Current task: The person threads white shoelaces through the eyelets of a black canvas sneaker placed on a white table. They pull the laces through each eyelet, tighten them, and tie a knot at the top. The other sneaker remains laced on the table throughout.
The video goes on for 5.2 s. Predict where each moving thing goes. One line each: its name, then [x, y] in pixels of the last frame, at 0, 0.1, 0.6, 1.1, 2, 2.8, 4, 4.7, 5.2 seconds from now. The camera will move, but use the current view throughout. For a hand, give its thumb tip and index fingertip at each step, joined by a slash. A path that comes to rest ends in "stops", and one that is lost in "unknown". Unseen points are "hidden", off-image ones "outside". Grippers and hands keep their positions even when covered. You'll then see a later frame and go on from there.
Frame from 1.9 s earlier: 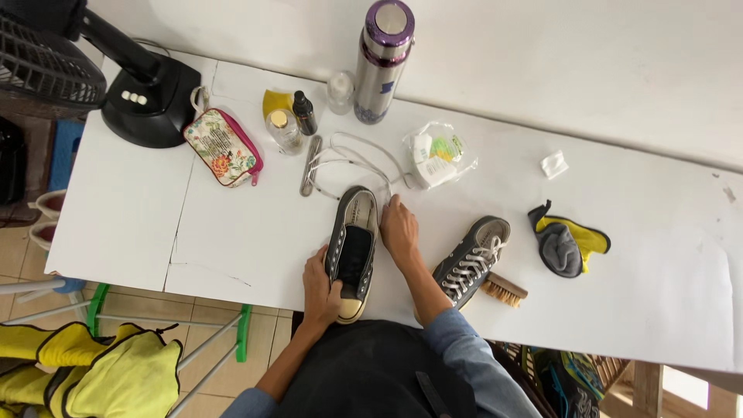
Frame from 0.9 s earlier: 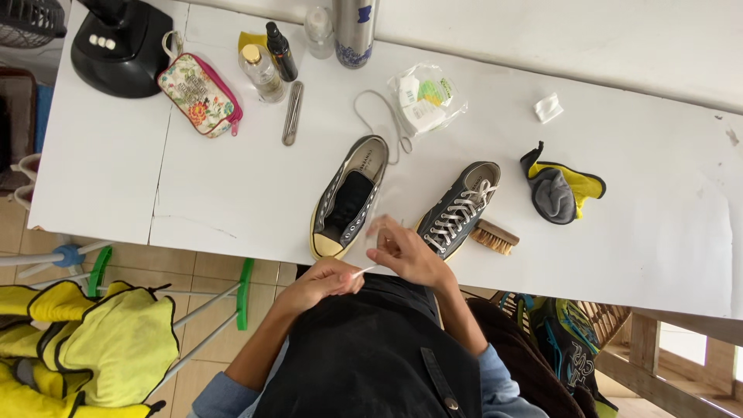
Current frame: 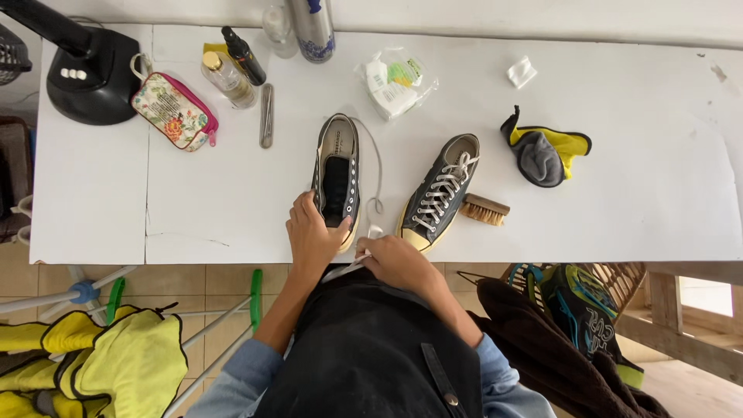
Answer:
loose white shoelace: [375, 215] [374, 217] [367, 223] [300, 194] [299, 206] [281, 195] [291, 204] [326, 189] [322, 206]
left hand: [349, 221]/[313, 192] [353, 227]/[340, 197] [281, 248]/[284, 255] [288, 188]/[299, 195] [290, 203]/[291, 223] [344, 213]/[336, 222] [368, 216]/[363, 214] [283, 154]/[289, 154] [370, 227]/[364, 226]
right hand: [361, 259]/[364, 257] [352, 266]/[357, 265] [439, 214]/[429, 227] [342, 222]/[328, 209] [356, 209]/[343, 204] [353, 212]/[350, 202] [370, 223]/[371, 212] [373, 221]/[378, 208] [374, 218]/[372, 210]

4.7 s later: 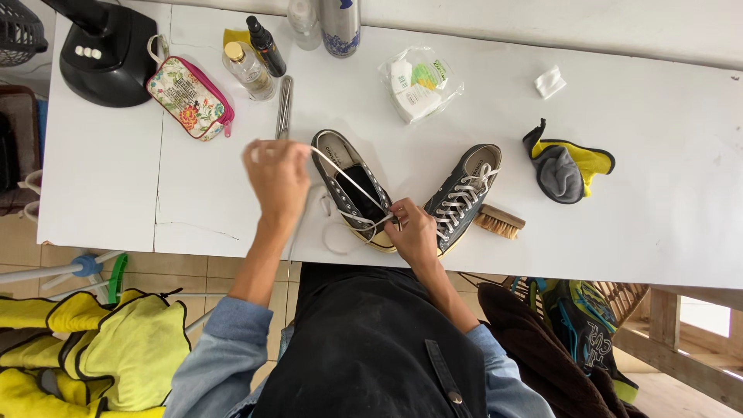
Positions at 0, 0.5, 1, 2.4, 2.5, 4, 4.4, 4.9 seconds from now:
unlaced black canvas sneaker: [354, 189] [352, 189] [352, 190] [352, 190] [352, 190] [352, 190] [351, 189] [344, 202]
loose white shoelace: [342, 192] [336, 209] [353, 233] [388, 219] [389, 216] [396, 208] [398, 208] [397, 214]
left hand: [300, 153]/[307, 153] [383, 231]/[377, 230] [355, 238]/[348, 256] [366, 231]/[363, 246] [368, 231]/[365, 250] [370, 226]/[368, 238] [355, 220]/[366, 214] [361, 232]/[360, 230]
right hand: [386, 225]/[392, 212] [388, 222]/[386, 215] [387, 220]/[392, 224] [364, 231]/[363, 218] [366, 237]/[362, 232] [371, 235]/[371, 228] [378, 224]/[378, 222] [372, 242]/[380, 245]

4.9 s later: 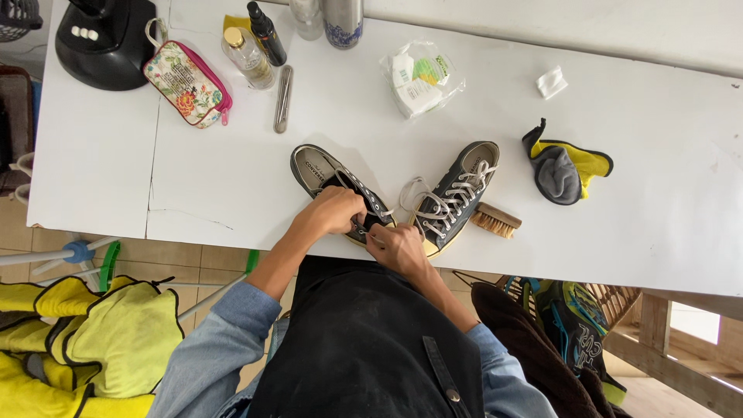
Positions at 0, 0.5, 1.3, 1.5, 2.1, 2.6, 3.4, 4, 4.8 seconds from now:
unlaced black canvas sneaker: [341, 195] [333, 203] [331, 206] [328, 206] [324, 206] [321, 211] [316, 213] stops
loose white shoelace: [395, 210] [391, 212] [391, 210] [389, 211] [386, 214] [353, 220] [345, 211] [347, 219] [355, 220]
left hand: [357, 227]/[357, 224] [358, 226]/[349, 232] [342, 230]/[342, 234] [342, 230]/[339, 237] [343, 235]/[342, 239] [280, 206]/[284, 205] [289, 211]/[290, 207] [315, 218]/[316, 212] [326, 227]/[323, 218]
right hand: [368, 237]/[376, 241] [359, 241]/[368, 235] [352, 251]/[363, 244] [352, 249]/[361, 245] [352, 246]/[359, 242] [353, 248]/[358, 242] [320, 208]/[324, 210] [330, 221]/[332, 216] [328, 233]/[327, 233]

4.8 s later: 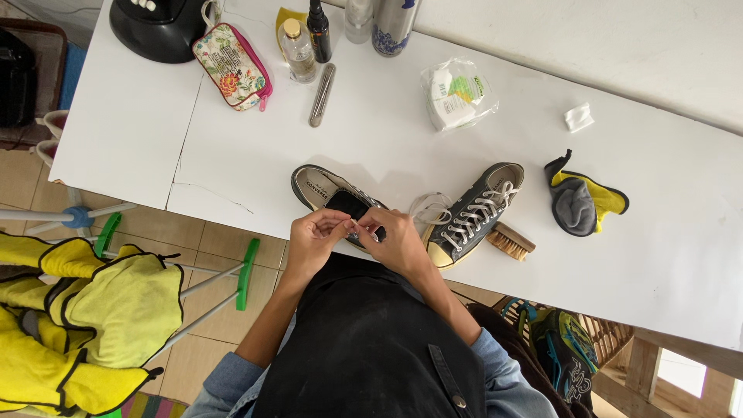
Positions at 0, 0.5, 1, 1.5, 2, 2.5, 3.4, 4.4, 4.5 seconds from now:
loose white shoelace: [383, 221] [384, 222] [383, 220] [384, 220] [366, 220] [318, 200] [322, 207] [306, 201] [308, 204]
left hand: [354, 223]/[352, 214] [354, 226]/[355, 212] [357, 228]/[356, 216] [359, 221]/[357, 212] [346, 209]/[348, 207] [218, 164]/[222, 163] [367, 237]/[365, 228] [283, 190]/[272, 204] [295, 199]/[288, 209]
right hand: [356, 229]/[355, 229] [357, 235]/[358, 233] [357, 229]/[354, 229] [355, 231]/[356, 225] [355, 250]/[361, 202] [376, 253]/[385, 214] stops

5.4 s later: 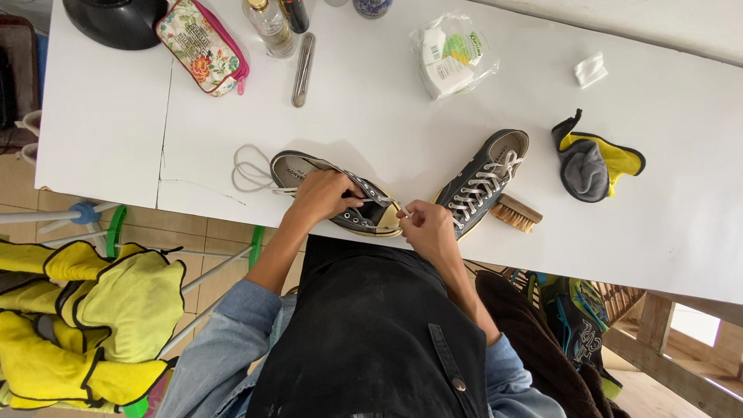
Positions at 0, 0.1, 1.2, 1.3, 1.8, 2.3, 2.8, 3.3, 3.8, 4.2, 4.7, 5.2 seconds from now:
loose white shoelace: [296, 189] [296, 189] [292, 187] [290, 189] [289, 188] [286, 189] [283, 188] [285, 185] [284, 187] [295, 190] [293, 192] [344, 245]
left hand: [362, 202]/[357, 200] [362, 203]/[361, 201] [357, 205]/[349, 210] [352, 202]/[342, 209] [350, 213]/[341, 219] [350, 220]/[342, 223] [345, 229]/[341, 223] [344, 221]/[340, 226] [350, 219]/[332, 226] [332, 198]/[321, 202] [323, 190]/[315, 194] [369, 273]/[356, 286]
right hand: [402, 226]/[397, 221] [404, 217]/[402, 208] [388, 209]/[384, 203] [384, 219]/[382, 199] [382, 233]/[389, 206] [369, 234]/[366, 236] [361, 241]/[365, 241] [355, 237]/[363, 237] [358, 242]/[356, 219] [356, 243]/[360, 199] [364, 233]/[372, 198] [368, 215]/[359, 216]

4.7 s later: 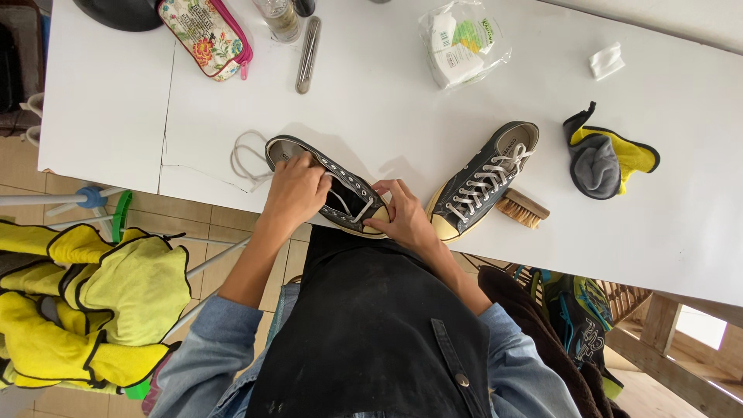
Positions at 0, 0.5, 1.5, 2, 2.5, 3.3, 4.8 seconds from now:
unlaced black canvas sneaker: [329, 186] [326, 187] [355, 174] [359, 177] [352, 174] [356, 172] [362, 174]
loose white shoelace: [296, 180] [346, 235] [349, 212] [357, 214] [340, 220] [343, 211] [348, 215]
left hand: [327, 179]/[319, 183] [370, 265]/[357, 278] [351, 213]/[355, 209] [339, 218]/[354, 220] [342, 220]/[343, 219] [344, 217]/[326, 193] [347, 224]/[336, 201]
right hand: [367, 224]/[376, 188] [372, 206]/[363, 207] [370, 202]/[366, 221] [369, 233]/[371, 243] [358, 250]/[369, 259] [350, 236]/[350, 237] [360, 227]/[365, 231]

